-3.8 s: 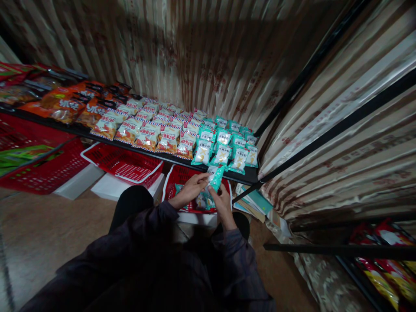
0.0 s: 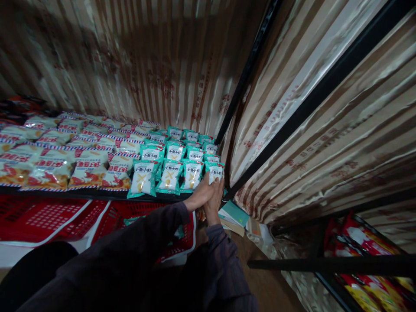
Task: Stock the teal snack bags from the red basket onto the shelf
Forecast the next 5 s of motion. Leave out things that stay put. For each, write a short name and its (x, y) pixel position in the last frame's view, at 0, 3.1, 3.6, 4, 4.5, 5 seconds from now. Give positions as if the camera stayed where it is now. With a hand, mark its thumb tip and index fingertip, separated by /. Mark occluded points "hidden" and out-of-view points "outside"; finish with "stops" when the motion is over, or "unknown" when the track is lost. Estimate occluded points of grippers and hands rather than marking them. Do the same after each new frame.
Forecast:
teal snack bag: (178, 231) (172, 232) (171, 227) (164, 230) (162, 226) (170, 220)
right hand: (208, 188)/(215, 178) (163, 233)/(168, 228) (165, 223)/(167, 226) (154, 237)/(163, 226) (156, 219)/(162, 216) (168, 209)/(171, 210)

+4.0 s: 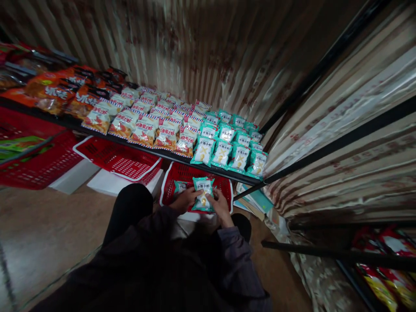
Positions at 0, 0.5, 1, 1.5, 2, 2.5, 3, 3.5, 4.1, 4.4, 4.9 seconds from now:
teal snack bag: (203, 194) (206, 194) (213, 192) (211, 191) (211, 187) (208, 179) (207, 182) (208, 184) stops
right hand: (206, 194)/(209, 189) (217, 179)/(217, 180) (228, 174)/(225, 176) (227, 175)/(224, 176) unknown

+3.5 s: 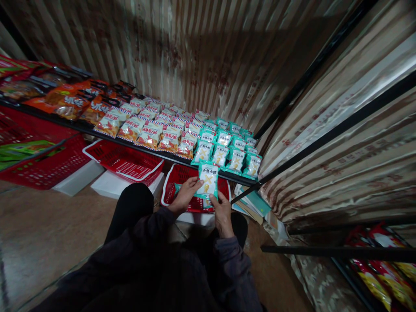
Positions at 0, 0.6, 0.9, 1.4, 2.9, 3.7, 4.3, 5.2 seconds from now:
teal snack bag: (207, 181) (209, 180) (210, 180) (209, 180) (204, 186) (204, 194) (210, 189) (204, 180)
left hand: (206, 181)/(201, 180) (207, 180)/(203, 179) (206, 180)/(201, 175) (209, 177)/(208, 173) (200, 170)/(199, 172) (206, 178)/(205, 181) (208, 199)/(210, 190) (201, 188)/(200, 182)
right hand: (210, 194)/(210, 189) (211, 194)/(211, 189) (213, 194)/(213, 188) (212, 200)/(211, 187) (211, 200)/(212, 202) (216, 186)/(214, 185) (222, 180)/(219, 182) (209, 192)/(211, 188)

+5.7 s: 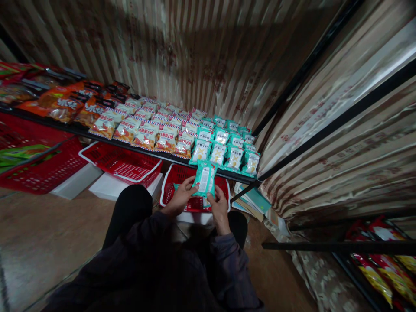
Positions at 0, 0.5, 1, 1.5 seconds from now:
teal snack bag: (205, 179) (210, 178) (221, 186) (219, 190)
left hand: (202, 187)/(198, 178) (207, 192)/(205, 180) (208, 187)/(210, 182) (225, 170)/(220, 173)
right hand: (208, 193)/(212, 185) (212, 192)/(216, 183) (222, 191)/(221, 186) (223, 195)/(218, 191)

